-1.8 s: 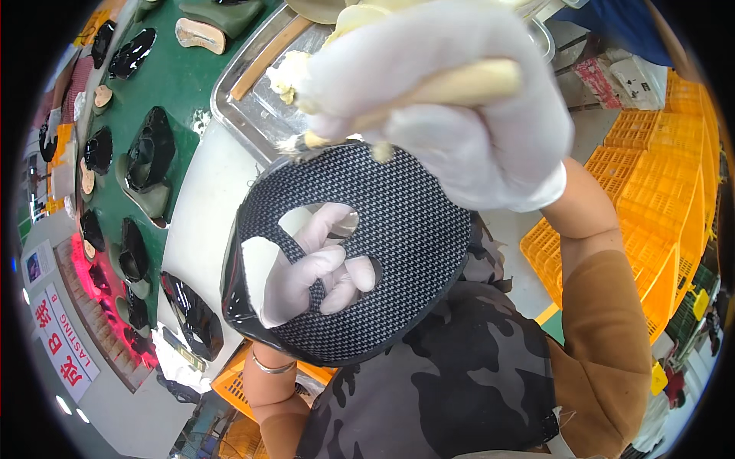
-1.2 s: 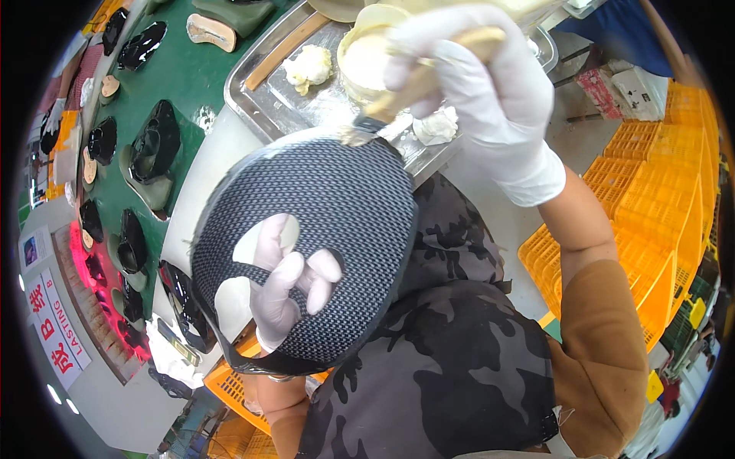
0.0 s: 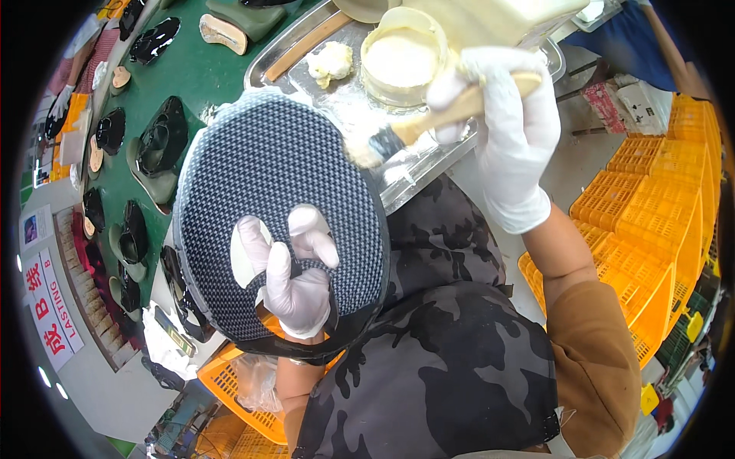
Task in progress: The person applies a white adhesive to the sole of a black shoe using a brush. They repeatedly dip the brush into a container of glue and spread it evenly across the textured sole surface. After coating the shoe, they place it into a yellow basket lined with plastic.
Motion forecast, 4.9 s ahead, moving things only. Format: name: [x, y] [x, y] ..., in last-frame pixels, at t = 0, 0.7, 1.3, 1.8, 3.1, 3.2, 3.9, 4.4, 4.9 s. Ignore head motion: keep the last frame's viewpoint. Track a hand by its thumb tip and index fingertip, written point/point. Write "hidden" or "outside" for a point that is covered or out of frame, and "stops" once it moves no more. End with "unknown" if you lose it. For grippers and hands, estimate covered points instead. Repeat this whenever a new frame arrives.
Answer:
wooden-handled glue brush: [442, 115] [449, 125] [412, 154] [438, 221] [429, 92] [459, 20] outside outside [421, 60]
black shoe upper with patterned lining: [281, 224] [273, 218] [237, 244] [231, 277] [225, 193] [225, 184] stops
black shoe upper with patterned lining: [184, 294] [184, 294] [184, 294] [184, 294] [184, 294] [184, 294] [184, 294] [190, 291] [184, 324]
left hand: [280, 253]/[247, 205] [279, 246]/[255, 223] [260, 253]/[215, 247] [265, 260]/[235, 277] [233, 230]/[198, 214] [224, 208]/[199, 190] [213, 275]/[208, 260] [186, 302]/[171, 277] [188, 334]/[162, 300]
right hand: [497, 73]/[470, 61] [495, 62]/[478, 40] [423, 115]/[418, 83] [493, 197]/[457, 119] [521, 66]/[511, 24] outside outside outside [411, 62]/[401, 47]

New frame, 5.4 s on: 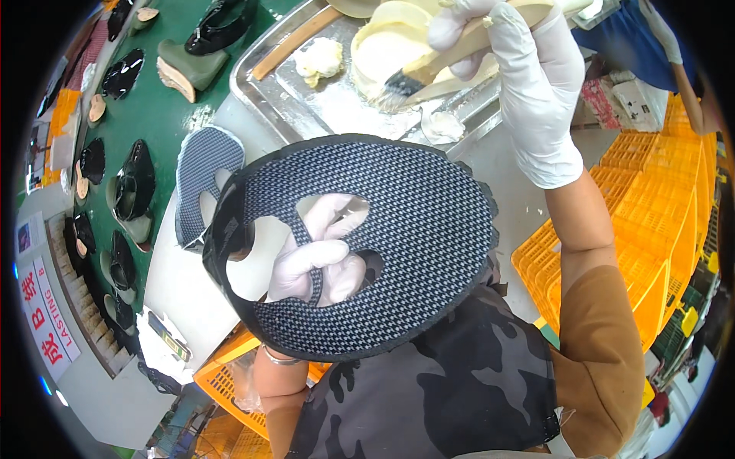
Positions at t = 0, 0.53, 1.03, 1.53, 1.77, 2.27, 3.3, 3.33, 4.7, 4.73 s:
wooden-handled glue brush: [459, 52] [436, 145] [455, 114] [485, 130] [505, 122] [501, 155] [454, 148] [447, 159] [442, 238] [446, 237]
black shoe upper with patterned lining: [350, 247] [378, 253] [364, 256] [344, 253] [349, 250] [329, 247] [245, 208] [241, 209] [232, 332] [231, 332]
left hand: [329, 248]/[352, 200] [368, 251]/[390, 213] [350, 260]/[360, 217] [326, 268]/[330, 218] [330, 270]/[334, 222] [319, 272]/[307, 225] [265, 251]/[204, 226] [258, 246]/[198, 228] [263, 296]/[251, 330] [265, 297]/[255, 331]
right hand: [472, 8]/outside [394, 171]/[379, 130] [444, 124]/[423, 92] [501, 118]/[482, 86] [532, 104]/[503, 67] [530, 134]/[519, 107] [492, 93]/[483, 70] [485, 104]/[474, 82] [452, 234]/[452, 180] [453, 235]/[458, 179]

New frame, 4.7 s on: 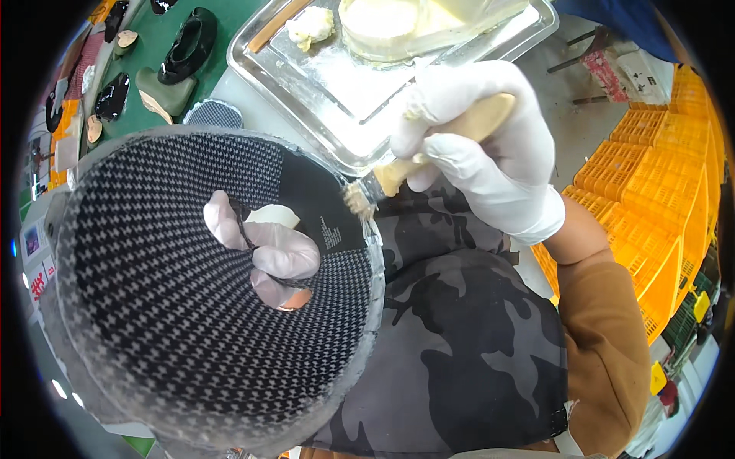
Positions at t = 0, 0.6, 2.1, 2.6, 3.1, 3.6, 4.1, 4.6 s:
wooden-handled glue brush: [427, 153] [352, 72] [430, 26] stops
black shoe upper with patterned lining: [218, 281] [222, 221] [260, 58] hidden hidden outside stops
left hand: [256, 248]/[240, 276] [240, 229]/[197, 231] [328, 172]/[276, 141] [360, 179]/[303, 128] [376, 186]/[322, 140] [376, 181]/[325, 135] [352, 218]/[324, 199] [366, 235]/[352, 210]
right hand: [432, 145]/[432, 92] [341, 74]/[341, 49] [444, 53]/[391, 85] unknown

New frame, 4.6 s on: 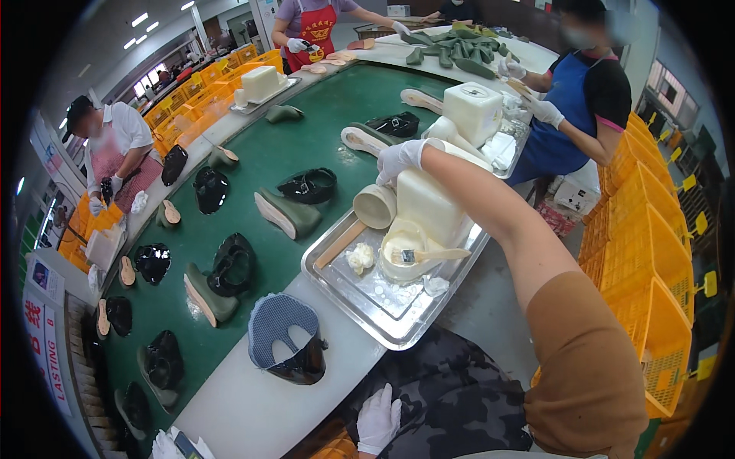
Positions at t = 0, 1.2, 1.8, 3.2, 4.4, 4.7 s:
right hand: [380, 183]/[384, 176] [386, 177]/[392, 171] [385, 174]/[389, 170] [384, 169]/[386, 168] stops

